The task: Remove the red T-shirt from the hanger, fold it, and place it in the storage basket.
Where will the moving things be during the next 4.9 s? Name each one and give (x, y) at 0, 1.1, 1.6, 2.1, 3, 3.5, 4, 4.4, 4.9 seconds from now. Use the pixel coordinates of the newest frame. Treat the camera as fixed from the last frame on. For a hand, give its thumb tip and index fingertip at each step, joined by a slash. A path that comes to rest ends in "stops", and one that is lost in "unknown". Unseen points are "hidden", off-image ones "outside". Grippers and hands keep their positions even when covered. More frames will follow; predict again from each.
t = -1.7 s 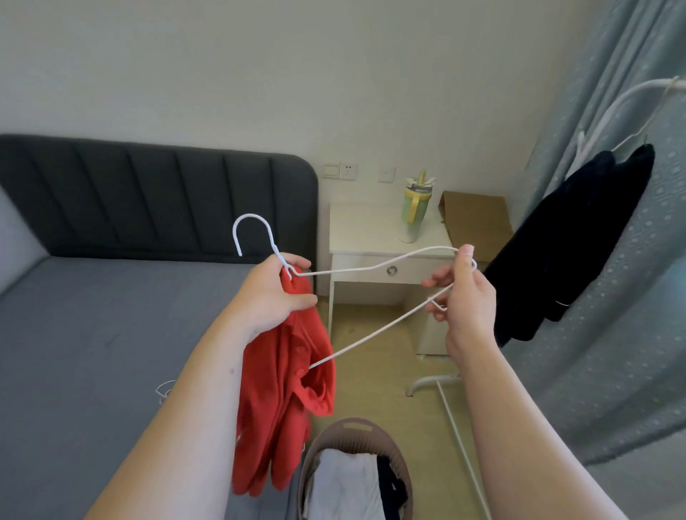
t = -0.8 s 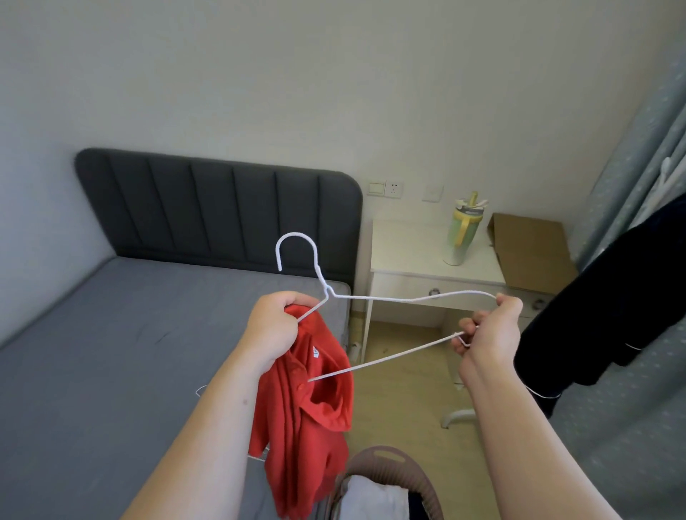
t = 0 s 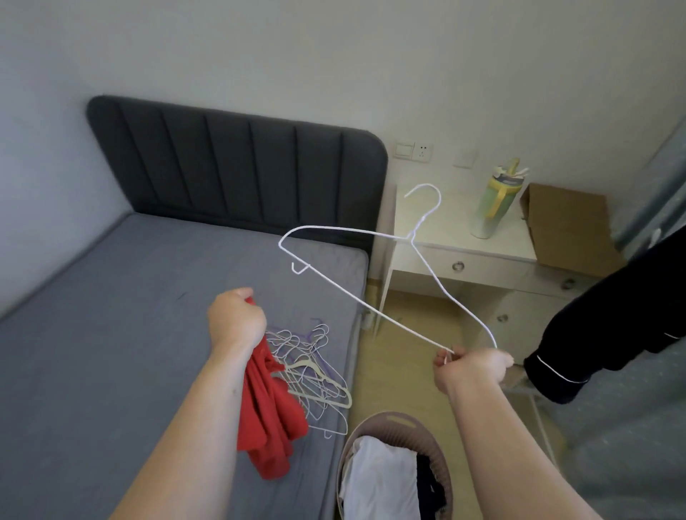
red polo T-shirt: (268, 407) (276, 381) (271, 374) (265, 363) (302, 424) outside outside outside outside
white wire hanger: (388, 273) (304, 375) (296, 392) stops
left hand: (246, 316)/(263, 303) (244, 347)/(270, 343) (250, 323)/(283, 311) (171, 332)/(207, 310) (207, 300)/(169, 325) outside/(175, 470) outside outside outside
right hand: (497, 358)/(472, 345) (343, 354)/(361, 361) (272, 372)/(278, 359) (331, 330)/(315, 322) (411, 281)/(421, 313) (462, 447)/(465, 393) (444, 440)/(461, 461) (383, 434)/(389, 430) outside

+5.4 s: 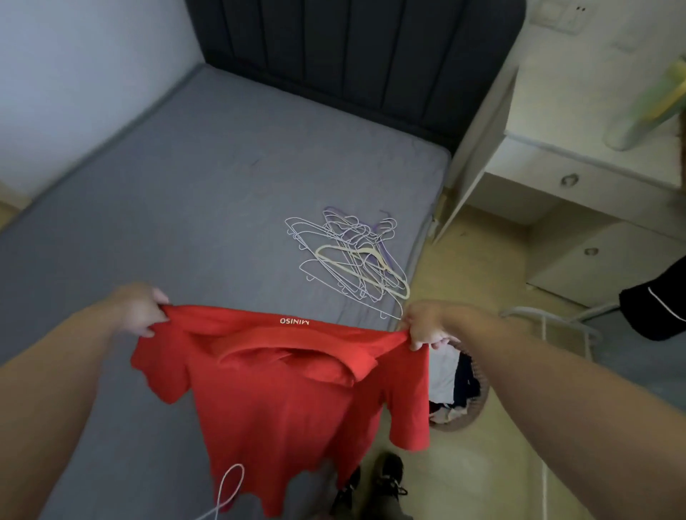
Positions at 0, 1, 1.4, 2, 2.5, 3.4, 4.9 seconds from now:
red polo T-shirt: (287, 397) (343, 354) (341, 349) (335, 349) (315, 329) (310, 358) (313, 359)
left hand: (160, 320)/(164, 312) (361, 299)/(361, 283) (354, 287)/(356, 283) (351, 286)/(355, 273) (378, 313)/(371, 302) (259, 302)/(247, 303) (295, 312)/(285, 306)
right hand: (420, 343)/(418, 342) (377, 304)/(379, 304) (396, 325)/(399, 319) (397, 321)/(399, 324) (394, 325)/(400, 322) (320, 316)/(315, 305) (332, 281)/(334, 276)

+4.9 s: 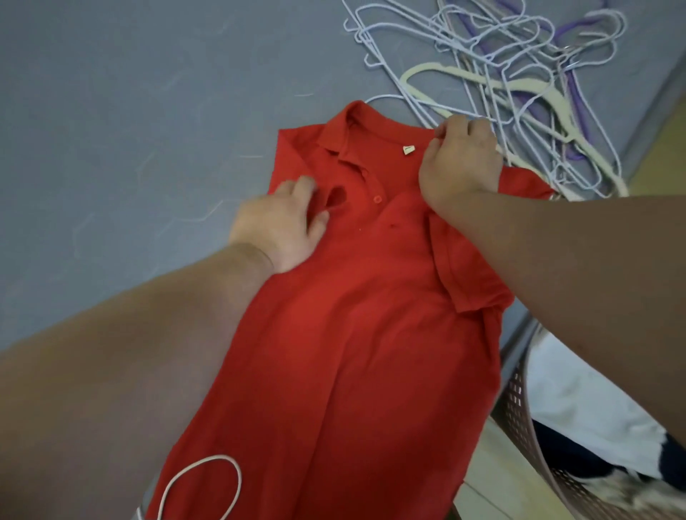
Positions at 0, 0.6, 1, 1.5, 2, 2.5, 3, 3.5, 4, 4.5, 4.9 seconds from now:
red polo T-shirt: (354, 327) (364, 304) (360, 301) (387, 256) (405, 250) (382, 304) (381, 300) (381, 319) (375, 317) (397, 311) (491, 322)
left hand: (328, 208)/(309, 189) (307, 151)/(298, 147) (299, 143)/(294, 155) (307, 56)/(324, 46) (306, 17)/(316, 24) (256, 258)/(273, 250) (303, 279)/(280, 280) (273, 330)/(243, 296) (496, 406)/(467, 354) (503, 392)/(487, 361) (627, 420)/(634, 403)
right hand: (440, 144)/(445, 131) (471, 172)/(506, 151) (478, 181)/(502, 181) (556, 91)/(583, 88) (589, 67)/(626, 50) (423, 381)/(427, 340) (417, 378)/(412, 348) (409, 399)/(416, 375) (520, 278)/(530, 284) (540, 245)/(541, 251) (682, 242)/outside

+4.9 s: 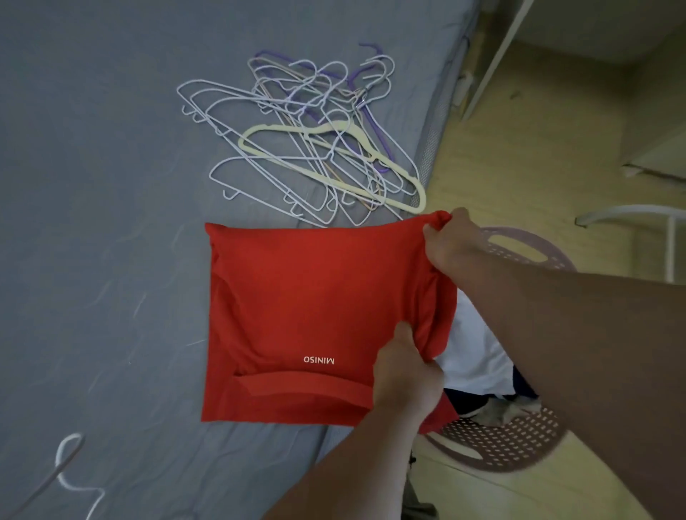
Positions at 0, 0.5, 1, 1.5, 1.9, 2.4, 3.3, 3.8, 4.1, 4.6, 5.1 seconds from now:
red polo T-shirt: (322, 319) (253, 329) (262, 320) (262, 327) (294, 323) (336, 317) (499, 327) (479, 333) (466, 336) stops
left hand: (419, 361)/(419, 347) (230, 365)/(231, 361) (242, 368)/(217, 370) (245, 304)/(252, 319) (224, 234)/(227, 256) (274, 269)/(275, 264) (421, 341)/(438, 298) (454, 365)/(473, 291) (430, 373)/(449, 296) (406, 363)/(450, 292) (443, 370)/(456, 290)
right hand: (430, 223)/(448, 221) (211, 213)/(236, 201) (267, 349)/(304, 341) (277, 394)/(300, 378) (336, 373)/(342, 363) (383, 346)/(393, 338) (582, 355)/(578, 307) (490, 376)/(511, 311) (500, 400)/(509, 325) (496, 388)/(509, 311) (480, 379)/(502, 305)

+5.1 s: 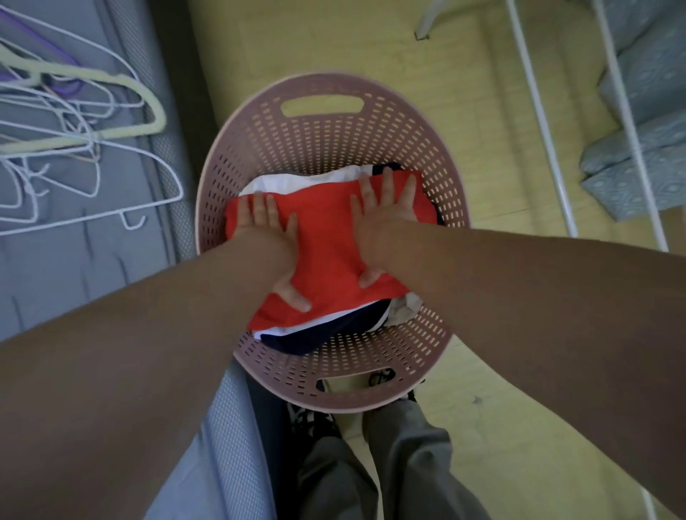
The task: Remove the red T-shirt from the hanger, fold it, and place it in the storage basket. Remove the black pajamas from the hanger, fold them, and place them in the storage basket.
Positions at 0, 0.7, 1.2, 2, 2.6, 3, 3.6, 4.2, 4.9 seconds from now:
left hand: (314, 307)/(290, 201) (292, 326)/(280, 219) (305, 253)/(281, 260) unknown
right hand: (364, 287)/(353, 188) (393, 299)/(363, 206) (459, 252)/(432, 250) unknown

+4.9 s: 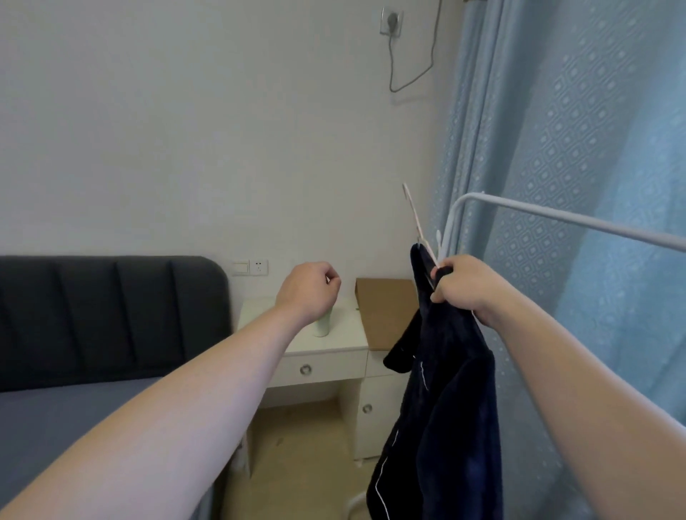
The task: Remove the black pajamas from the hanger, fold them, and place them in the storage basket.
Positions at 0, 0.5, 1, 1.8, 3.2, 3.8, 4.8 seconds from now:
black pajama top: (445, 402) (399, 478) (331, 514) outside outside outside outside
pale pink wire hanger: (427, 257) (387, 303) (314, 332) (250, 377) (179, 374) (270, 362) outside
left hand: (333, 276)/(338, 283) (307, 323)/(312, 332) (274, 330)/(260, 307) (150, 346)/(164, 360) (72, 379)/(104, 339) outside outside
right hand: (438, 301)/(430, 285) (407, 354)/(393, 341) (378, 391)/(367, 382) (253, 363)/(297, 405) (274, 380)/(270, 399) (339, 456)/(341, 471) outside

